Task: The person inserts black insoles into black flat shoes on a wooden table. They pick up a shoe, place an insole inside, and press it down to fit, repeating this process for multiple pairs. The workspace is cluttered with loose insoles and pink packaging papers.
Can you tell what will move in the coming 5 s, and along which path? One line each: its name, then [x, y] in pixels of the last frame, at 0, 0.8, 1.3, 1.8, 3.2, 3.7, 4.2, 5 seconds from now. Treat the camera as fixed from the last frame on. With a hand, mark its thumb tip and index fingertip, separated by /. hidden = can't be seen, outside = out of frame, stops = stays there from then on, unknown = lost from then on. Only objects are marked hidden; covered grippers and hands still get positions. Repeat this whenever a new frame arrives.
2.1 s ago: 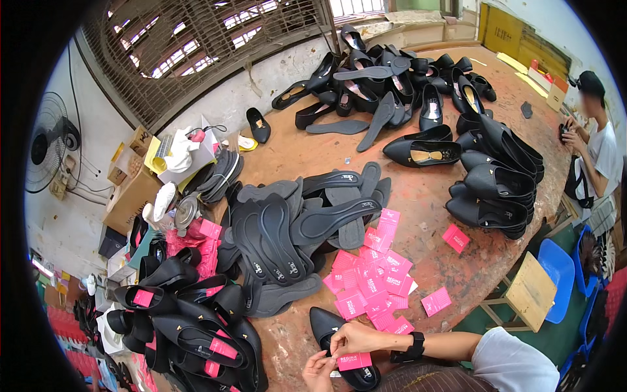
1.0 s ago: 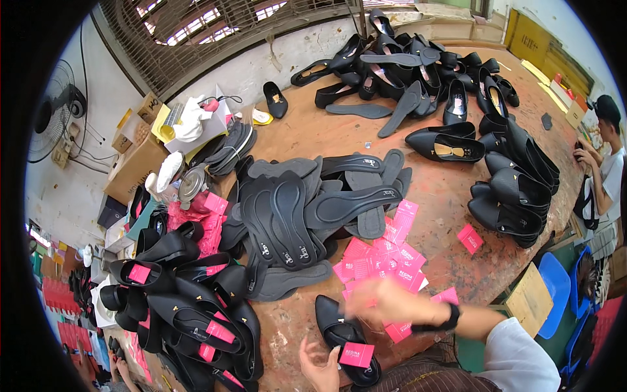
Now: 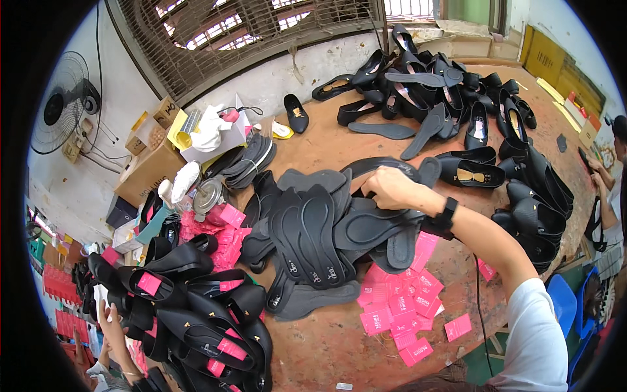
bunch of black insoles: [328, 225] [383, 212] [380, 224] [345, 246] stops
textured black flat shoe with gold lining: hidden hidden [379, 291] [363, 368] [352, 372] [360, 364] [345, 370] [350, 368]
black insole: hidden hidden hidden hidden [470, 103] [430, 342] [356, 366] [353, 361]
left hand: [109, 306]/[101, 299] [308, 334]/[305, 317] [367, 278]/[379, 273] [353, 384]/[356, 368] [264, 261]/[238, 245] outside outside/[290, 389] [323, 387]/[314, 384]
right hand: [378, 199]/[371, 195] [436, 212]/[424, 212] [434, 212]/[427, 219] [313, 256]/[315, 252] [450, 133]/[466, 111] [418, 329]/[404, 299] outside/[329, 386] [351, 382]/[338, 377]

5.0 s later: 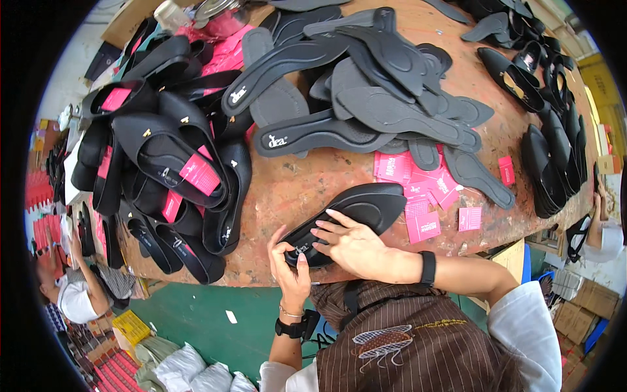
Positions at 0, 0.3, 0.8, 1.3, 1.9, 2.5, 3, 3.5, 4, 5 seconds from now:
textured black flat shoe with gold lining: [338, 233] [360, 205] [361, 206] [357, 207] [344, 214] hidden hidden [300, 229] stops
black flat shoe with pink lining: [523, 70] [523, 70] [523, 70] [523, 70] [523, 70] [523, 70] [534, 77] [439, 144] [427, 157] [394, 240]
black flat shoe with gold lining: [511, 80] [511, 80] [511, 80] [511, 80] [511, 80] [511, 80] [500, 71] [417, 93] [395, 113] [388, 134]
black insole: [345, 223] [359, 212] [362, 216] [359, 215] [340, 222] hidden hidden hidden hidden [295, 243]
black insole: hidden hidden hidden hidden hidden [500, 184] [508, 228] [527, 232] [529, 241] [394, 241]
left hand: [302, 254]/[292, 249] [375, 272]/[364, 250] [389, 270]/[378, 254] [386, 273]/[376, 265] [360, 285]/[355, 272] [504, 102]/[508, 89] [509, 79]/[514, 75] [380, 156]/[380, 148] [368, 204]/[368, 201] [358, 282]/[342, 250]
right hand: [335, 253]/[320, 244] [368, 177]/[376, 146] [365, 206]/[348, 180] [368, 231]/[363, 198] [396, 221]/[385, 205] [504, 222]/[509, 182] [522, 246]/[509, 239] [542, 218]/[527, 200] [552, 235]/[531, 195] [353, 277]/[335, 269]

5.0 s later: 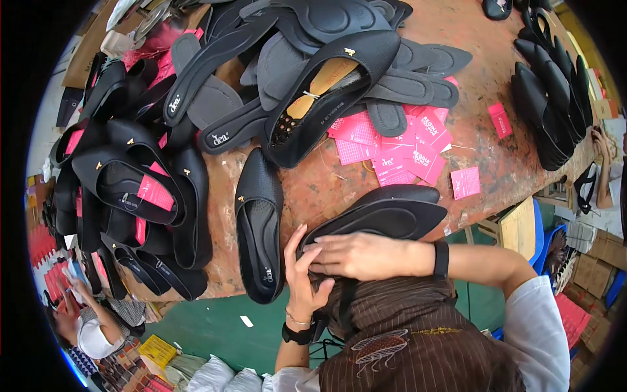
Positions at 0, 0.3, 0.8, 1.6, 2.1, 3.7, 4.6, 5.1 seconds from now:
bunch of black insoles: [313, 29] [313, 29] [313, 29] [313, 29] [313, 29] [352, 5] [339, 9] [318, 31]
black flat shoe with pink lining: [367, 225] [364, 240] [384, 196] [383, 197] [385, 195] hidden hidden hidden
black insole: [377, 223] [370, 227] [393, 239] [387, 209] [386, 208] hidden hidden hidden
black insole: hidden hidden hidden hidden hidden [405, 1] outside [445, 39]
left hand: [341, 277]/[315, 244] [330, 263]/[307, 251] [394, 276]/[389, 264] [388, 275]/[392, 252] [392, 281]/[391, 260] outside [291, 3]/[308, 13] [331, 28]/outside
right hand: [336, 271]/[314, 265] [359, 258]/[342, 243] [402, 251]/[407, 239] [394, 217]/[393, 178] [382, 188]/[383, 182] outside outside [447, 25]/[424, 11]

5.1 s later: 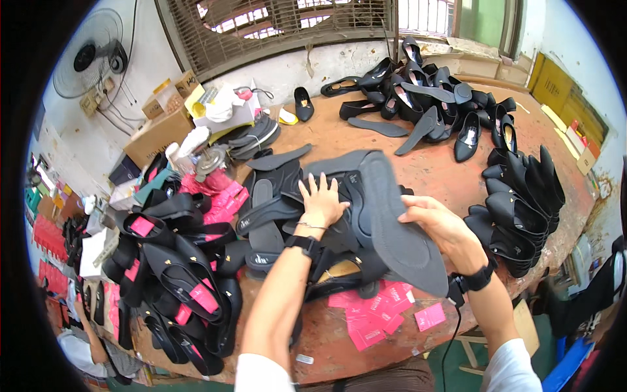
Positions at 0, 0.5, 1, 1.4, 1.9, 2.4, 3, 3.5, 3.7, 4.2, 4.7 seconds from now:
bunch of black insoles: [338, 206] [359, 216] stops
black flat shoe with gold lining: [341, 274] [356, 258] [366, 347] [353, 359] [356, 355] [360, 332] [369, 318] stops
black insole: [402, 225] [461, 288] [429, 313] [364, 355] [367, 350] [360, 330] [374, 344] [372, 332] stops
left hand: [346, 207]/[332, 180] [321, 283]/[321, 279] [330, 373]/[336, 371] [344, 382]/[301, 364] [332, 376]/[322, 355] [358, 376]/[344, 360] [379, 383]/[379, 373] [386, 379]/[382, 366] [384, 377]/[383, 362] [387, 379]/[383, 367] [381, 374]/[378, 364]
right hand: [402, 217]/[391, 206] [476, 270]/[465, 244] [436, 333]/[435, 304] [341, 374]/[331, 364] [332, 379]/[317, 371] [378, 317]/[381, 296] [377, 353]/[377, 350] [373, 333]/[367, 312] [373, 318]/[371, 308] [374, 345]/[363, 320] [371, 314]/[370, 312]

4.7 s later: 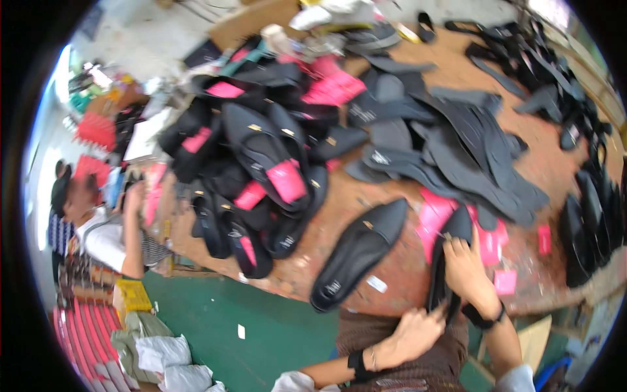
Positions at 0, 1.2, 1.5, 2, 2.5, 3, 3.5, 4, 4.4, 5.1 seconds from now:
textured black flat shoe with gold lining: [359, 255] [122, 133] [148, 148] hidden hidden hidden hidden hidden hidden hidden
black flat shoe with gold lining: [451, 263] [119, 134] [148, 147] hidden hidden hidden hidden hidden hidden hidden
heap of black flat shoes and insoles: [539, 73] [539, 73] [539, 73] [539, 73] [539, 73] [539, 73] [539, 73] [539, 73] [539, 73] [539, 99]
left hand: [436, 328]/[437, 316] [148, 205]/[132, 207] [158, 178]/[148, 174] [179, 188]/[163, 175] [350, 278]/[332, 263] [408, 287]/[407, 264] [410, 279]/[414, 255] [476, 175]/[467, 147] [447, 33]/[437, 25] [517, 43]/[512, 47]
right hand: [451, 257]/[449, 254] [487, 277]/[481, 264] [473, 275]/[488, 248] [472, 258]/[488, 234] [499, 284]/[516, 271] [499, 287]/[511, 272] [479, 299]/[487, 292] unknown

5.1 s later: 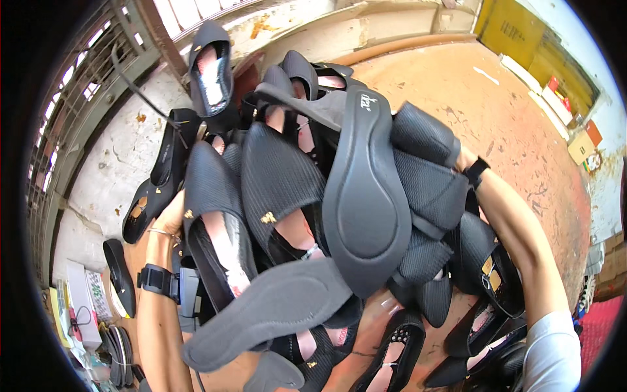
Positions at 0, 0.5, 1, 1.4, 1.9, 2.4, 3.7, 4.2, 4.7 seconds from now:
heap of black flat shoes and insoles: [313, 216] [252, 358] outside stops
bunch of black flat shoes: hidden [256, 155] [280, 172] [273, 178] [237, 232] [196, 348] hidden hidden hidden
black flat shoe with pink lining: hidden [333, 80] [333, 80] [325, 94] [255, 154] hidden hidden hidden hidden
black flat shoe with pink lining: hidden [304, 74] [304, 74] [304, 74] [304, 74] [304, 74] [113, 355] hidden hidden
black flat shoe with gold lining: [488, 267] [488, 267] [488, 267] [488, 267] [488, 267] [488, 267] [488, 267] [488, 267] [466, 306]
left hand: [196, 172]/[206, 171] outside/[161, 383] [149, 224]/[142, 194] [228, 164]/[232, 118] [213, 315]/[210, 296] [89, 350]/[77, 338] outside unknown
right hand: [427, 104]/[421, 109] [270, 376]/[218, 324] [306, 106]/[310, 79] [310, 111]/[316, 96] [265, 204]/[260, 198] [200, 133]/[202, 119] outside outside [493, 329]/[484, 320]

